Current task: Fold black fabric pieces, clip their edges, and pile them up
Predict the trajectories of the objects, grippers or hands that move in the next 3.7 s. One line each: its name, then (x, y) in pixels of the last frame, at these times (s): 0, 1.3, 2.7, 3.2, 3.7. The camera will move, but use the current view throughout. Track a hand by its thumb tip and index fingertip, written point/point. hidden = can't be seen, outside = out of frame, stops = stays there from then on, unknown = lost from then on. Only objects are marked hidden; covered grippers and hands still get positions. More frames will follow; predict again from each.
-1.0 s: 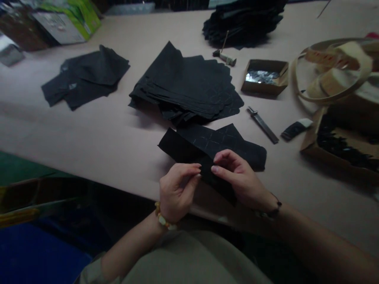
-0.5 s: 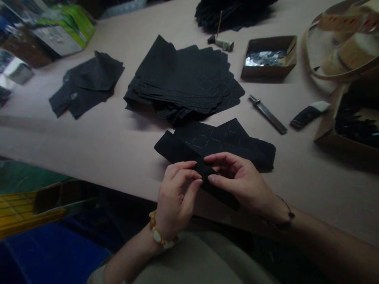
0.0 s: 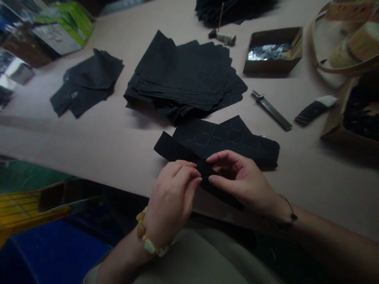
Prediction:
black fabric piece: (214, 154) (220, 160) (204, 169) (207, 167) (209, 170)
left hand: (196, 177)/(199, 180) (198, 191)/(199, 184) (198, 216)/(185, 223) (201, 219)/(189, 215) (198, 217)/(201, 207)
right hand: (207, 177)/(207, 162) (208, 195)/(210, 200) (214, 219)/(210, 225) (217, 222)/(218, 224) (223, 219)/(216, 218)

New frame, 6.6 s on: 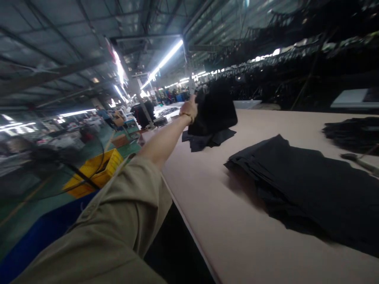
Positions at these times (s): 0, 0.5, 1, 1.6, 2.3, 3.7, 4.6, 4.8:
black fabric piece: (214, 112) (229, 193) outside outside outside outside outside outside
left hand: (206, 108)/(203, 103) (236, 226)/(248, 220) outside outside outside outside outside outside

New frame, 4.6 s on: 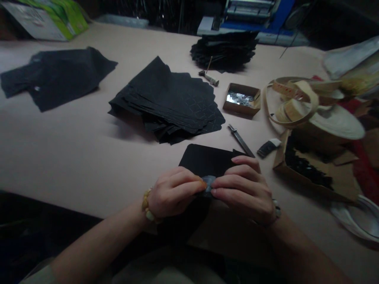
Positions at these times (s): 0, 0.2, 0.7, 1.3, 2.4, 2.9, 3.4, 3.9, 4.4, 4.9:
black fabric piece: (201, 177) (201, 178) (200, 180) (197, 178) (197, 177) (194, 180) (184, 195) (187, 148) (186, 175) (186, 183)
left hand: (199, 193)/(206, 189) (198, 197)/(206, 192) (197, 191)/(200, 185) (195, 200)/(190, 197) (196, 192)/(200, 187) (193, 199)/(185, 201) (200, 170)/(199, 167) (180, 209)/(184, 202) (170, 229)/(178, 217) (175, 224)/(180, 213)
right hand: (221, 190)/(213, 196) (220, 193)/(213, 198) (220, 196)/(213, 199) (214, 197)/(208, 202) (215, 198)/(209, 201) (211, 202)/(205, 204) (207, 170)/(211, 174) (195, 207)/(194, 212) (192, 242)/(181, 222) (188, 243)/(179, 223)

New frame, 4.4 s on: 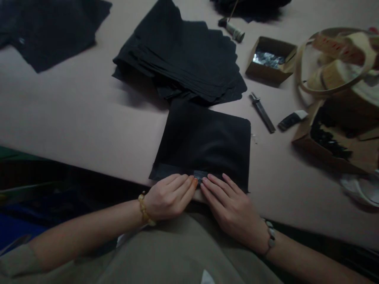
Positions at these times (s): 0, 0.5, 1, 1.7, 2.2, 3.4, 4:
flat metal pronged tool: (262, 113) (262, 113) (264, 111) (202, 200) (204, 195) (205, 189) (248, 184)
left hand: (191, 191)/(198, 182) (196, 187)/(199, 179) (198, 181)/(200, 177) (195, 177)/(200, 176) (195, 176)/(200, 176) (194, 174)/(197, 176) (197, 185)/(203, 170)
right hand: (211, 201)/(200, 186) (207, 202)/(198, 187) (257, 107)/(263, 99) (204, 208)/(201, 191) (203, 198)/(200, 190) (204, 196)/(199, 189) (238, 182)/(237, 169)

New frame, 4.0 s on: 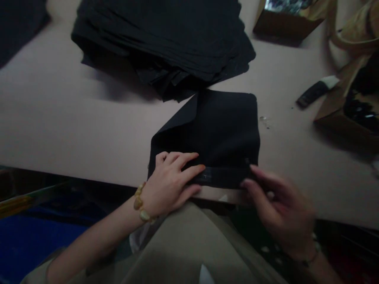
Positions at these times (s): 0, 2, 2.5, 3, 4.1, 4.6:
black fabric piece: (210, 140) outside stops
black fabric piece: (166, 32) (184, 17) hidden (216, 128) (220, 153) (224, 152)
flat metal pronged tool: (261, 181) (331, 176) (331, 176) (331, 176) (331, 176) hidden
small black clip: hidden hidden hidden outside (222, 169) (222, 167)
left hand: (200, 185)/(205, 167) outside unknown
right hand: (247, 179)/(246, 164) (351, 90)/(357, 90) unknown

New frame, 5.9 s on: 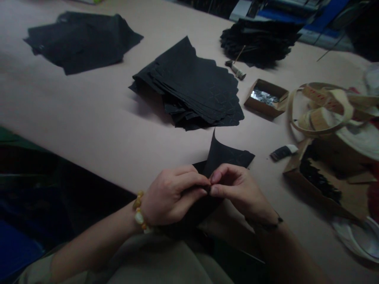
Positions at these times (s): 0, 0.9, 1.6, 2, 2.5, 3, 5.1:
black fabric piece: (210, 185) (206, 182) (205, 180) (205, 181) (208, 177) (214, 171) (120, 44)
left hand: (205, 190)/(212, 188) (203, 184)/(201, 177) (200, 181)/(200, 180) (201, 182)/(203, 180) (203, 190)/(203, 186) (199, 204)/(206, 196) unknown
right hand: (208, 193)/(215, 183) (210, 187)/(212, 183) (204, 185)/(209, 182) (204, 186)/(206, 182) (204, 185)/(209, 178) (222, 202)/(209, 202) (315, 168)/(311, 163)

